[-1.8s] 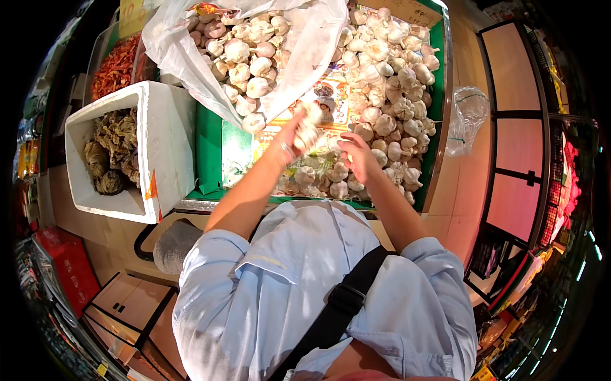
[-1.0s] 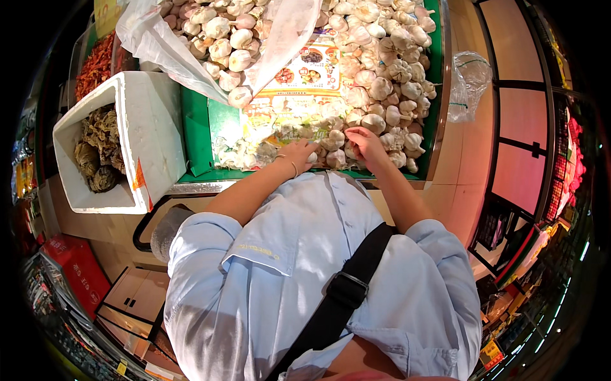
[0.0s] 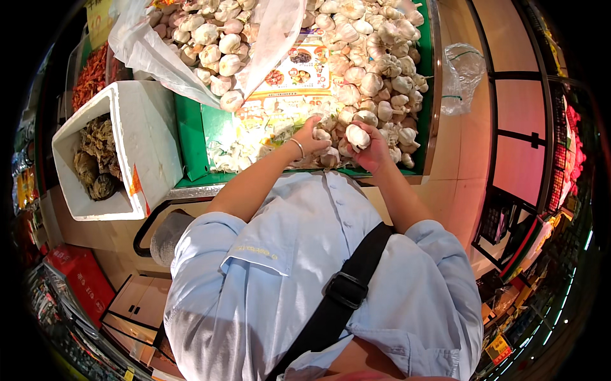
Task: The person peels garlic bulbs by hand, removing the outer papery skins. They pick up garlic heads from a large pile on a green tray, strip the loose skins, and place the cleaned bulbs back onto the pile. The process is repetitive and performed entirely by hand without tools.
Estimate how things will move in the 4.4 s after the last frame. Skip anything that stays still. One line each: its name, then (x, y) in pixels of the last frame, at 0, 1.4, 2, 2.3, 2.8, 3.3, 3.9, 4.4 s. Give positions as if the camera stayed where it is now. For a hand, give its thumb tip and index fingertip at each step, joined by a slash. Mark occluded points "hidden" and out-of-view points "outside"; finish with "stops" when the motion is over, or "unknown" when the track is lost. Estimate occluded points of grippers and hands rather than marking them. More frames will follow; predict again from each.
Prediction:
white garlic bulb: (358, 137) (206, 28) hidden hidden hidden hidden hidden hidden
white garlic bulb: (322, 136) (218, 13) hidden hidden hidden hidden hidden hidden
white garlic bulb: hidden hidden (198, 79) (198, 79) (198, 79) (229, 145) (351, 149) (352, 161)
white garlic bulb: hidden hidden (365, 120) (353, 121) (325, 123) (325, 123) (325, 123) (342, 138)
white garlic bulb: hidden hidden hidden (324, 156) (321, 135) (296, 127) hidden hidden
left hand: (324, 140)/(325, 126) (196, 34)/(224, 18) (334, 160)/(336, 153) (330, 163)/(325, 150) (303, 144)/(303, 131) (243, 150)/(228, 138) (296, 136)/(301, 118) (333, 133)/(335, 120)
right hand: (363, 126)/(355, 122) (352, 116)/(342, 116) (373, 124)/(381, 114) (354, 139)/(362, 118) (339, 133)/(336, 131) (338, 137)/(335, 135) (355, 133)/(346, 135) (350, 134)/(332, 137)

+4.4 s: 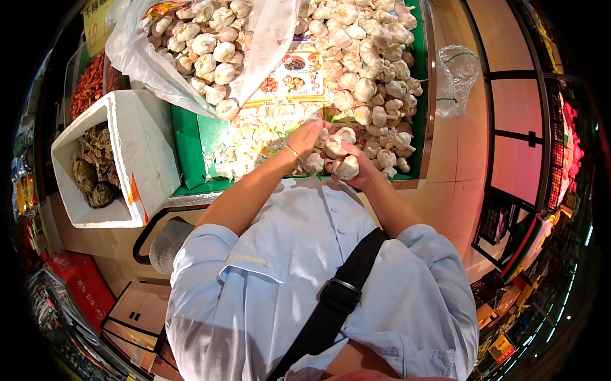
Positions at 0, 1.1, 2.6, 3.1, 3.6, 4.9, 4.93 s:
white garlic bulb: (347, 168) (307, 149) hidden hidden hidden hidden hidden
white garlic bulb: (335, 146) (325, 136) hidden hidden hidden hidden hidden
white garlic bulb: hidden hidden hidden (297, 160) (346, 137) (328, 160) (329, 160)
left hand: (328, 139)/(330, 126) (312, 128)/(332, 124) (175, 41)/(178, 43) (306, 163)/(305, 146) (303, 160)/(303, 155) (314, 133)/(320, 124) (315, 133)/(320, 124)
right hand: (345, 140)/(327, 144) (331, 133)/(322, 127) (341, 134)/(338, 131) (338, 143)/(335, 140) (363, 133)/(341, 131) (325, 134)/(316, 137) (325, 133)/(316, 137)

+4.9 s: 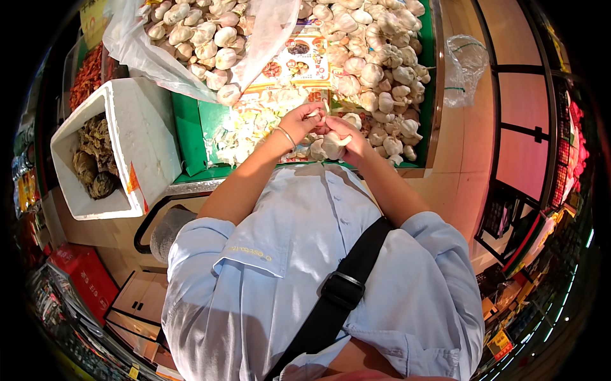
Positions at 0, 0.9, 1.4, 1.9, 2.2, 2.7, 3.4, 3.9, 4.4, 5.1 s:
white garlic bulb: (333, 146) (367, 143) (359, 143) (357, 145) (346, 154) (339, 146) (374, 135) (379, 145) (374, 147) (349, 143)
loose garlic cloves: hidden hidden hidden (274, 120) (287, 119) (334, 131) (362, 118) (368, 128) (363, 131) (327, 125)
left hand: (319, 118)/(325, 109) (305, 147)/(309, 139) (310, 158)/(311, 157) (277, 110)/(283, 111) (286, 111)/(298, 109) (331, 112)/(344, 122) (326, 140)/(336, 137) (309, 133)/(311, 129) (303, 147)/(304, 143) (311, 109)/(324, 107)
right hand: (330, 118)/(320, 122) (369, 121)/(362, 124) (360, 123)/(352, 125) (357, 126)/(349, 125) (340, 132)/(329, 135) (338, 114)/(320, 117) (376, 111)/(363, 110) (381, 119)/(366, 117) (375, 123)/(360, 121) (349, 116)/(332, 115)

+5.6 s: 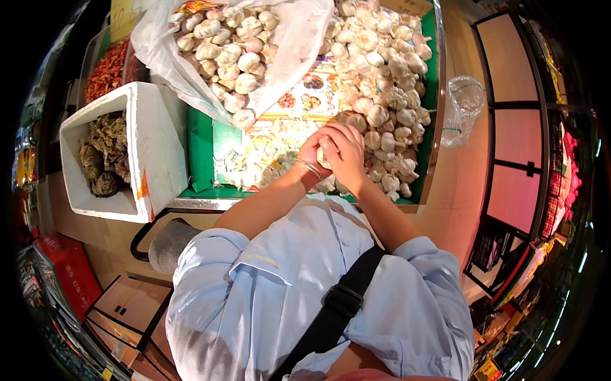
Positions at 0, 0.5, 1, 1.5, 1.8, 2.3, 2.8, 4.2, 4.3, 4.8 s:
white garlic bulb: (326, 156) (278, 71) hidden hidden hidden hidden hidden hidden hidden hidden
white garlic bulb: (326, 182) (326, 182) (326, 182) (331, 175) (319, 159) (319, 159) (319, 158) (329, 154) (326, 159) (328, 162)
white garlic bulb: (344, 183) (344, 183) (344, 183) (342, 171) (354, 170) (366, 185) (365, 168) (319, 177) (319, 178) (313, 179)
left hand: (327, 130)/(340, 129) (260, 58)/(276, 53) (322, 141)/(321, 129) (332, 188)/(331, 170) (321, 131)/(323, 121) (308, 109)/(309, 101) (310, 164)/(313, 148) (320, 143)/(336, 147) (322, 146)/(338, 152) (321, 149)/(336, 156)
right hand: (325, 143)/(326, 131) (342, 135)/(342, 127) (354, 168)/(356, 166) (334, 172)/(339, 161) (354, 168)/(352, 155) (366, 169)/(357, 165) (367, 157)/(356, 157) (332, 167)/(327, 158) (333, 163)/(330, 157) (337, 157)/(334, 154)

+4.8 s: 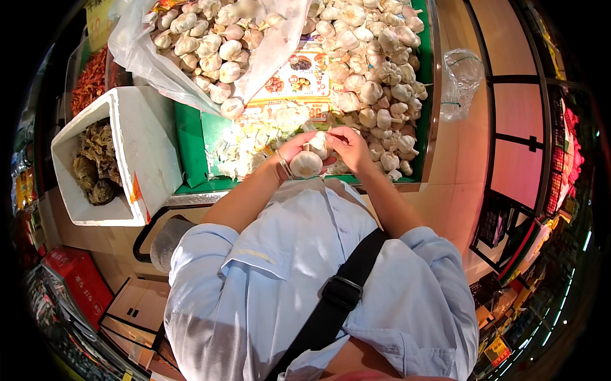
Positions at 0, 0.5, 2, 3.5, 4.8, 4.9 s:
white garlic bulb: (319, 145) (235, 34) hidden hidden hidden hidden
white garlic bulb: (305, 164) (259, 39) hidden hidden hidden hidden
white garlic bulb: hidden (348, 137) (337, 148) (339, 138) (314, 158) (311, 159)
left hand: (313, 131)/(329, 137) (233, 36)/(256, 35) (267, 143)/(273, 137) (297, 141)/(303, 120) (323, 140)/(328, 131) (321, 139)/(325, 131)
right hand: (330, 138)/(327, 135) (348, 138)/(346, 136) (343, 155)/(345, 145) (331, 142)/(335, 135) (329, 151)/(325, 150) (328, 155)/(324, 154)

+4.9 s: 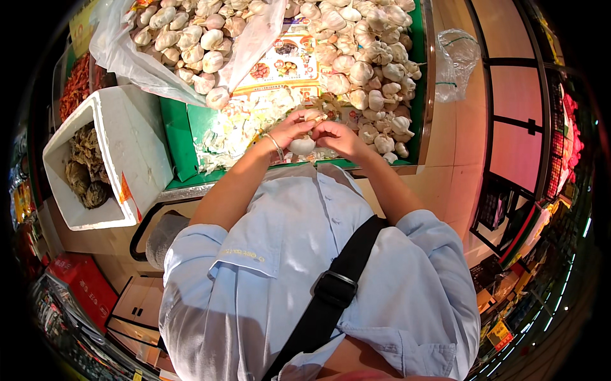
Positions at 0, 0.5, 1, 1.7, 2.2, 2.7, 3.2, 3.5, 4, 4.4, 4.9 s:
white garlic bulb: (302, 145) (291, 140) (292, 147) (294, 150) (302, 138) (307, 141) (307, 140) (286, 105) hidden hidden hidden
white garlic bulb: hidden (332, 148) (332, 148) (325, 124) (304, 118) (299, 120) (298, 120) (268, 87) hidden hidden hidden
left hand: (310, 123)/(315, 115) (291, 116)/(301, 113) (295, 122)/(304, 121) (304, 131)/(302, 123) (290, 108)/(310, 110) (292, 107)/(317, 113) (295, 107)/(316, 112) (257, 77)/(278, 77) (189, 8)/(193, 14) (240, 26)/(242, 26) (309, 113)/(309, 105)
right hand: (319, 140)/(315, 139) (348, 146)/(345, 139) (342, 131)/(340, 127) (331, 132)/(325, 110) (320, 118)/(319, 113) (311, 126)/(313, 116) (312, 121)/(315, 115) (326, 116)/(326, 115) (332, 117)/(333, 116) (360, 118)/(360, 119) (381, 136)/(386, 131)

